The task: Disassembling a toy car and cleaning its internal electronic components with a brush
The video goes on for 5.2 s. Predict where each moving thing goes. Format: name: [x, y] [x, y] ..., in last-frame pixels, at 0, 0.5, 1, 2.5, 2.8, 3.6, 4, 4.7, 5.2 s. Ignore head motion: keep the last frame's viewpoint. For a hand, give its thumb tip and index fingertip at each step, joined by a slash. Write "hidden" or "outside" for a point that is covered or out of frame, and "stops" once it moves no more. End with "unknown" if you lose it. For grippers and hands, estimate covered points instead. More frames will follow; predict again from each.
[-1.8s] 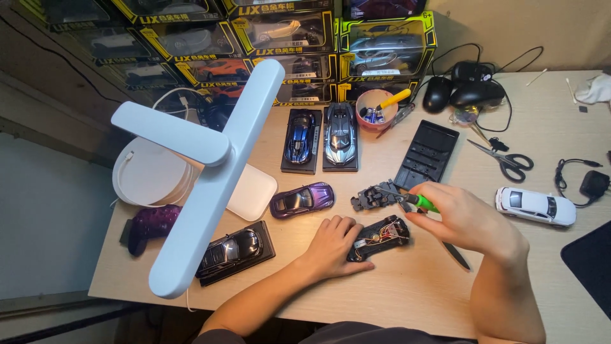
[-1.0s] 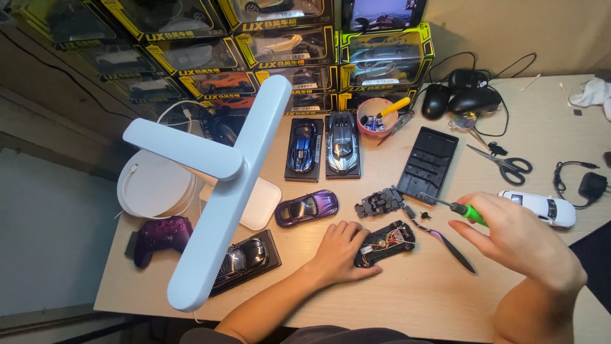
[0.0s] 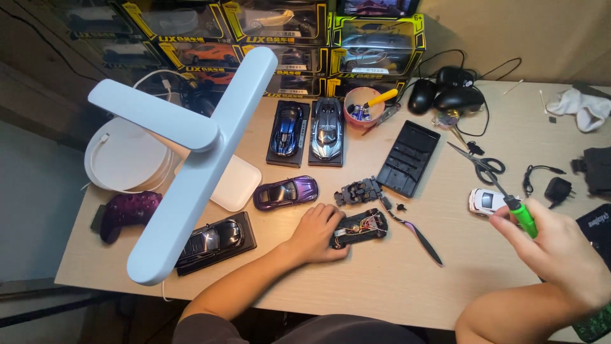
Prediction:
green-handled screwdriver: [516, 207] [476, 221] [451, 228] [491, 317] stops
purple and black toothbrush: [419, 235] [419, 235] [419, 235] [452, 194] [472, 195] [450, 204] [422, 209] [427, 202] [420, 212]
black toy car chassis with exposed wires: [359, 227] [357, 233] [360, 230] [364, 194] [384, 182] [378, 180] [376, 189] stops
left hand: [350, 248]/[343, 215] [352, 255]/[342, 222] [355, 261]/[346, 216] [375, 211]/[379, 195] [390, 187]/[398, 177] [373, 174]/[396, 171] [374, 175]/[398, 186] [379, 185]/[394, 175] [380, 186]/[392, 174]
right hand: [498, 222]/[502, 220] [473, 232]/[489, 235] [450, 234]/[451, 234] [456, 218]/[455, 178] [475, 211]/[476, 176] [452, 227]/[445, 192] [433, 228]/[416, 200] [439, 224]/[423, 197] [433, 232]/[416, 203]

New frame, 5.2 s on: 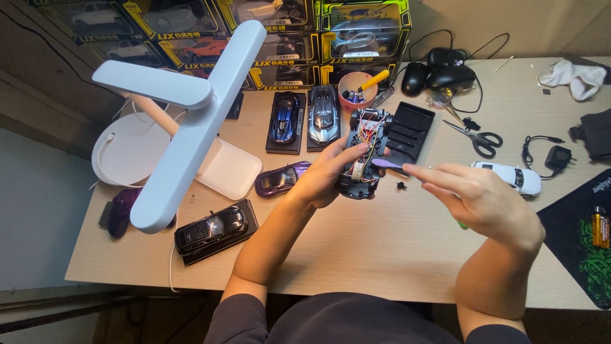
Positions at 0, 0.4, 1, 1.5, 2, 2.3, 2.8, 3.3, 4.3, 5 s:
purple and black toothbrush: [411, 172] [415, 162] [418, 168] [411, 175] [413, 173] [419, 163] [416, 162] [414, 167] [413, 167] [421, 162]
right hand: [425, 191]/[405, 163] [431, 184]/[411, 157] [431, 191]/[412, 162] [426, 197]/[404, 168] [428, 195]/[409, 165] [433, 186]/[414, 158] [430, 183]/[412, 156] [429, 188]/[410, 161] [427, 188]/[409, 161] [433, 186]/[416, 157]

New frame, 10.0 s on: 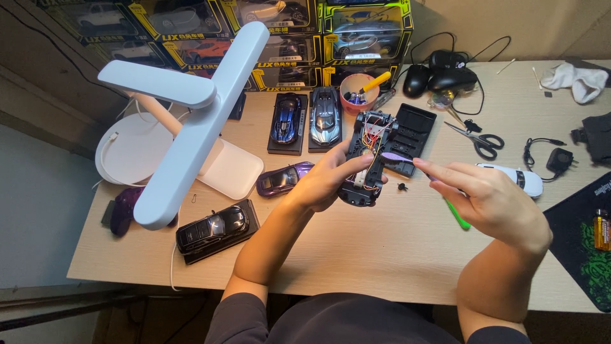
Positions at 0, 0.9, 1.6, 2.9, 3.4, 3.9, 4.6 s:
purple and black toothbrush: [422, 166] [416, 180] [443, 148] [439, 152] [446, 154] [438, 152] [397, 174]
black toy car chassis with exposed wires: [368, 158] [366, 158] [380, 172] [381, 181] [376, 181] [377, 177] [375, 167]
left hand: [371, 158]/[381, 146] [371, 156]/[384, 144] [383, 181]/[389, 166] [390, 190]/[391, 178] [381, 187]/[388, 174] [382, 175]/[391, 168] [348, 128]/[390, 153]
right hand: [435, 189]/[415, 161] [431, 201]/[408, 172] [448, 167]/[440, 136] [448, 173]/[434, 140] [454, 177]/[442, 144] [446, 174]/[433, 141] [408, 191]/[391, 168]

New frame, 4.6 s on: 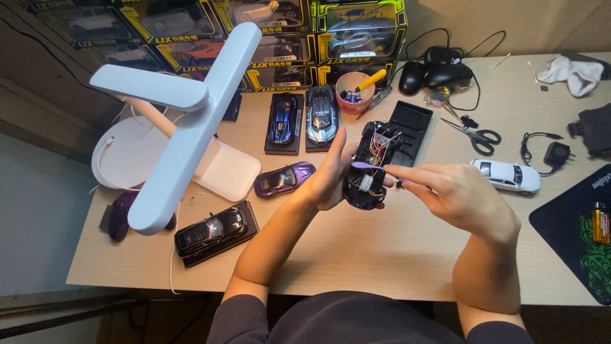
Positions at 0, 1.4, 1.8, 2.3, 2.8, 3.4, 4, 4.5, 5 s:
purple and black toothbrush: [393, 172] [399, 155] [400, 155] [395, 162] [395, 158] [389, 164] [397, 162] stops
left hand: [343, 128]/[385, 151] [343, 126]/[385, 150] [348, 130]/[386, 150] [346, 129]/[386, 150] [345, 129]/[385, 148] [346, 129]/[383, 144] [341, 126]/[382, 146] [336, 125]/[380, 135] [336, 126]/[380, 136]
right hand: [405, 189]/[387, 166] [408, 171]/[393, 149] [409, 172]/[394, 148] [406, 183]/[388, 156] [406, 174]/[389, 152] [404, 179]/[385, 159] [408, 178]/[390, 157] [415, 175]/[398, 153] [410, 177]/[394, 156]

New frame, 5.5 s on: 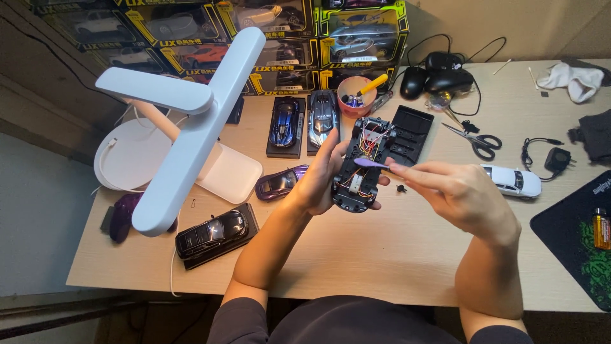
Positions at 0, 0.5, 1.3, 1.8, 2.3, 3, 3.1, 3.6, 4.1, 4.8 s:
purple and black toothbrush: [397, 171] [400, 166] [405, 161] [403, 164] [400, 172] [398, 170] [402, 164] [399, 167] [403, 163] [398, 171]
right hand: [407, 186]/[388, 164] [410, 184]/[394, 163] [415, 175]/[400, 156] [414, 181]/[399, 159] [411, 187]/[391, 164] [410, 184]/[391, 162] [414, 179]/[397, 158] [413, 185]/[395, 163] [414, 178]/[398, 157] [412, 186]/[393, 163]

